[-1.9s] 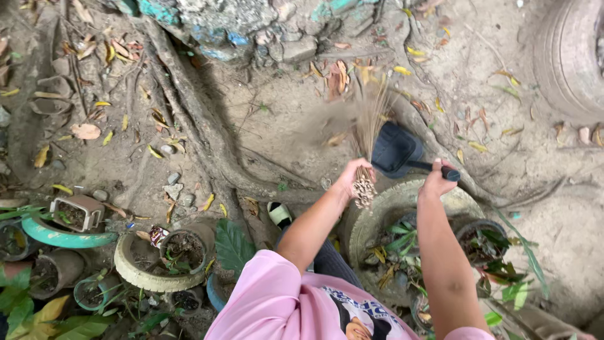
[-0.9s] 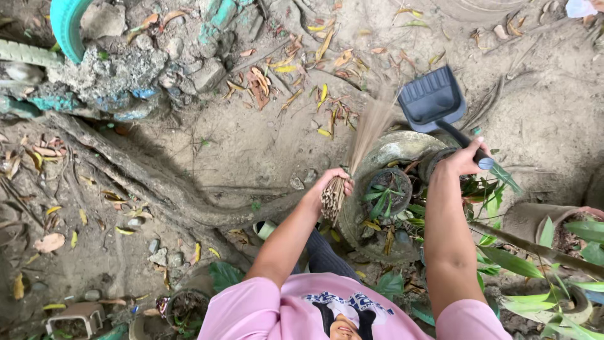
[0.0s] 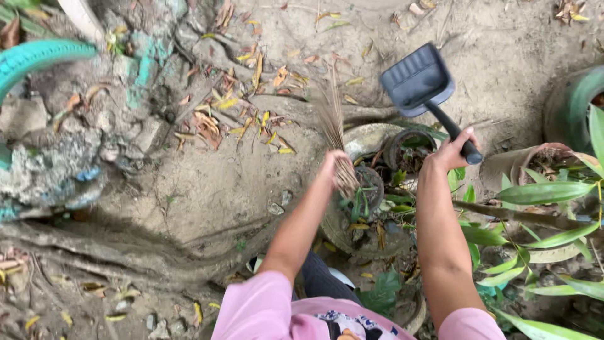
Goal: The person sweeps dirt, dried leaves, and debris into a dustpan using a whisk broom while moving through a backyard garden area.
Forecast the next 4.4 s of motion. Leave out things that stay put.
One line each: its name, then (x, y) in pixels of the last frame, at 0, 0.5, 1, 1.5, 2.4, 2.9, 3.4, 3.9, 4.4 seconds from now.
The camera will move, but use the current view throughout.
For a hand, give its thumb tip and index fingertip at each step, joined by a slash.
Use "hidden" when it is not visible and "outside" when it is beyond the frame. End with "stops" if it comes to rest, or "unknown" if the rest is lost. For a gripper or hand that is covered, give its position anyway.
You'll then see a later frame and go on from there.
stick whisk broom: (335, 144) (329, 159) (324, 166) (255, 156) (246, 182) (217, 180) (199, 172) (276, 159) (251, 171)
black long-handled dustpan: (422, 87) (403, 112) (389, 104) (368, 109) (312, 144) (284, 141) (257, 109) (324, 66) (318, 100)
left hand: (346, 154)/(347, 159) (335, 162)/(336, 164) (330, 180)/(328, 178) (268, 189)/(252, 167) (270, 184)/(268, 180) (232, 181)/(234, 176) (216, 178)/(215, 174) (274, 178)/(277, 177) (257, 198)/(245, 183)
right hand: (474, 132)/(470, 137) (455, 133)/(453, 139) (455, 136)/(452, 141) (438, 132)/(436, 136) (367, 117)/(367, 120) (314, 96)/(318, 97) (323, 72)/(326, 80) (383, 74)/(380, 83) (385, 94)/(380, 102)

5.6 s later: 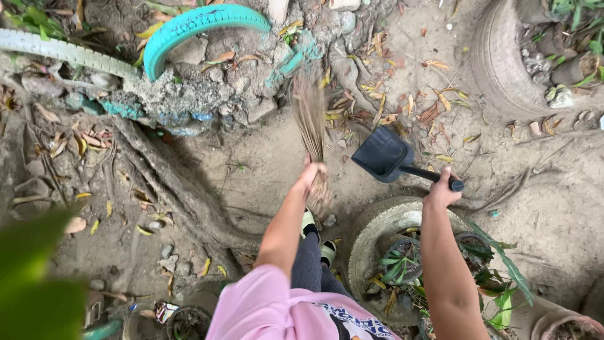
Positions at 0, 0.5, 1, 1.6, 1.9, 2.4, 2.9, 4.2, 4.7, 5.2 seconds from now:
stick whisk broom: (314, 144) (332, 135) (350, 167) (352, 156) (396, 143) (386, 128) (393, 119) (369, 89) (350, 118) (349, 113)
black long-handled dustpan: (389, 158) (392, 156) (414, 159) (428, 169) (431, 141) (436, 121) (435, 122) (409, 103) (410, 119) (402, 121)
left hand: (326, 169)/(317, 153) (339, 160)/(332, 138) (338, 183)/(341, 187) (357, 176)/(350, 158) (383, 167)/(379, 150) (381, 155)/(370, 134) (381, 152)/(372, 123) (374, 111)/(357, 87) (349, 134)/(342, 118) (346, 125)/(339, 111)
right hand: (453, 164)/(450, 169) (465, 176)/(460, 183) (475, 186)/(468, 191) (484, 194)/(479, 199) (486, 176)/(482, 181) (494, 133)/(490, 137) (479, 116)/(479, 120) (467, 97)/(467, 101) (466, 119)/(464, 125) (460, 122)/(457, 127)

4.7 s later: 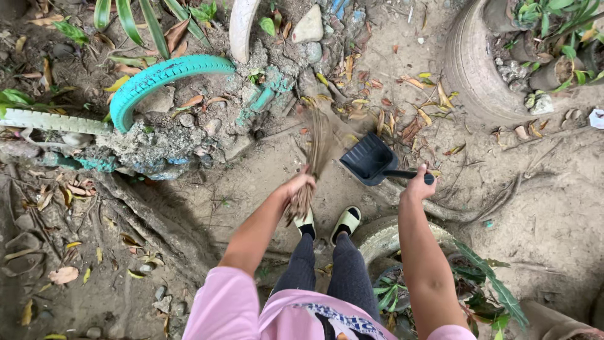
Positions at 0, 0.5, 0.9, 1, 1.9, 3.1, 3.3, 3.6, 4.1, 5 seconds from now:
stick whisk broom: (313, 165) (311, 163) (295, 157) (308, 163) (331, 175) (329, 175) (313, 165) (312, 176) (313, 176) (417, 174)
black long-handled dustpan: (374, 161) (367, 164) (367, 160) (370, 160) (377, 164) (392, 163) (387, 161) (385, 167) (389, 170) (457, 183)
left hand: (312, 184)/(307, 164) (307, 177)/(303, 159) (299, 180)/(292, 156) (303, 181)/(302, 156) (340, 188)/(338, 188) (314, 201)/(314, 177) (312, 191)/(305, 166) (300, 198)/(298, 172) (296, 201)/(298, 173) (412, 193)/(407, 180)
right hand: (428, 161)/(427, 166) (423, 163)/(422, 167) (428, 170)/(427, 175) (426, 166)/(426, 171) (430, 173)/(432, 177) (445, 178)/(445, 182) (445, 178)/(444, 182) (443, 183)/(442, 187) (445, 186)/(444, 191) (492, 207)/(490, 213)

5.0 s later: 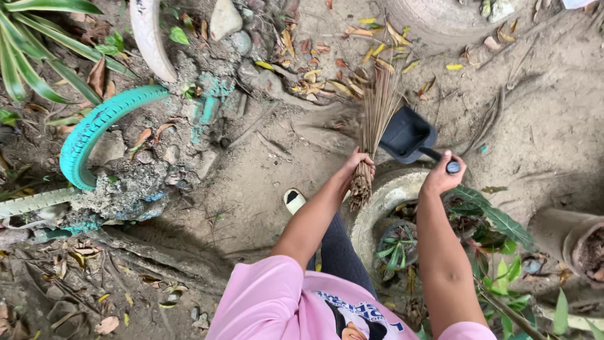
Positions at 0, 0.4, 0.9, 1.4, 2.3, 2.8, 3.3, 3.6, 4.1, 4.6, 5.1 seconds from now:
stick whisk broom: (371, 140) (399, 149) (414, 150) (351, 110) (320, 81) (317, 50) (313, 62) (334, 65) (380, 80) (398, 87) (415, 102)
black long-handled dustpan: (410, 137) (467, 135) (507, 138) (451, 117) (374, 59) (381, 55) (376, 67) (386, 55) (423, 54) (455, 82) (489, 94)
left hand: (371, 162)/(366, 148) (412, 163)/(406, 156) (425, 155)/(425, 163) (368, 126)/(346, 113) (322, 93)/(310, 79) (317, 64)/(307, 54) (318, 79)/(309, 67) (333, 82)/(324, 70) (382, 94)/(377, 92) (409, 91)/(395, 95) (435, 106)/(417, 102)
right hand: (449, 151)/(451, 156) (509, 161)/(508, 166) (553, 172)/(548, 178) (509, 133)/(506, 138) (433, 59)/(435, 65) (442, 56)/(441, 64) (441, 53)/(442, 61) (435, 66)/(442, 67) (468, 82)/(477, 79) (504, 102)/(509, 102) (518, 137)/(528, 135)

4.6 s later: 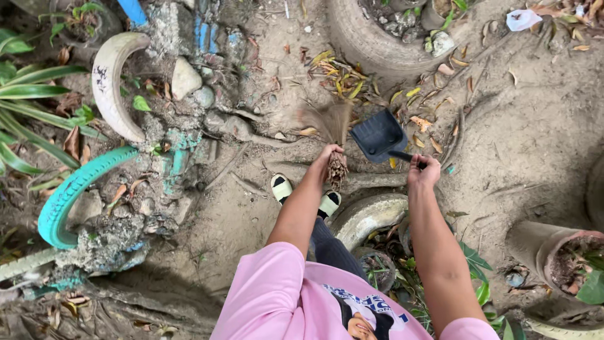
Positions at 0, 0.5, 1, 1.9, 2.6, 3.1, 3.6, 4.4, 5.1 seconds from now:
stick whisk broom: (336, 142) (353, 154) (334, 151) (301, 67) (258, 11) outside outside outside outside
black long-handled dustpan: (382, 138) (415, 146) (419, 144) (342, 86) (305, 42) outside outside outside outside
left hand: (343, 148)/(337, 147) (369, 158)/(357, 153) (353, 157)/(339, 157) (307, 71)/(294, 61) (264, 13)/(254, 13) outside (274, 4)/(265, 1) outside/(302, 11) outside
right hand: (425, 155)/(430, 154) (443, 185)/(453, 182) (443, 183)/(454, 179) (373, 117)/(383, 112) (347, 57)/(356, 53) outside outside outside outside

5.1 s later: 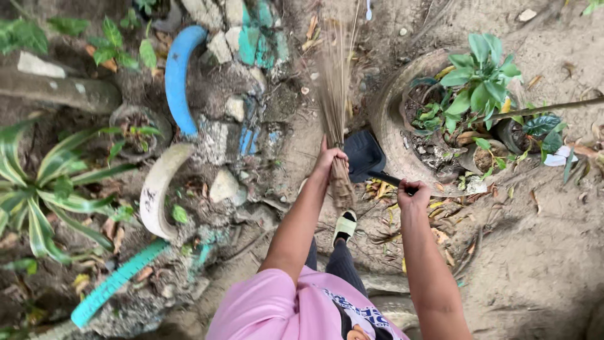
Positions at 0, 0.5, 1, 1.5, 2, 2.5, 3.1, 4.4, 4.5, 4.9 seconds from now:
stick whisk broom: (335, 132) (348, 120) (352, 77) (361, 190) (374, 233) (379, 257) (380, 273) (435, 294) (421, 275) (498, 257)
black long-handled dustpan: (364, 159) (369, 158) (381, 185) (400, 233) (421, 271) (438, 284) (419, 299) (449, 310) (446, 300) (466, 300)
left hand: (341, 153)/(327, 134) (350, 139)/(349, 136) (350, 101)/(347, 85) (358, 202)/(356, 205) (376, 244)/(373, 250) (384, 270)/(383, 261) (389, 283)/(388, 258) (418, 307)/(423, 289) (427, 284)/(422, 281) (465, 261)/(484, 243)
right hand: (417, 180)/(419, 182) (416, 201)/(417, 203) (417, 230)/(419, 231) (425, 265)/(426, 268) (431, 294)/(440, 299) (420, 338)/outside outside outside outside outside

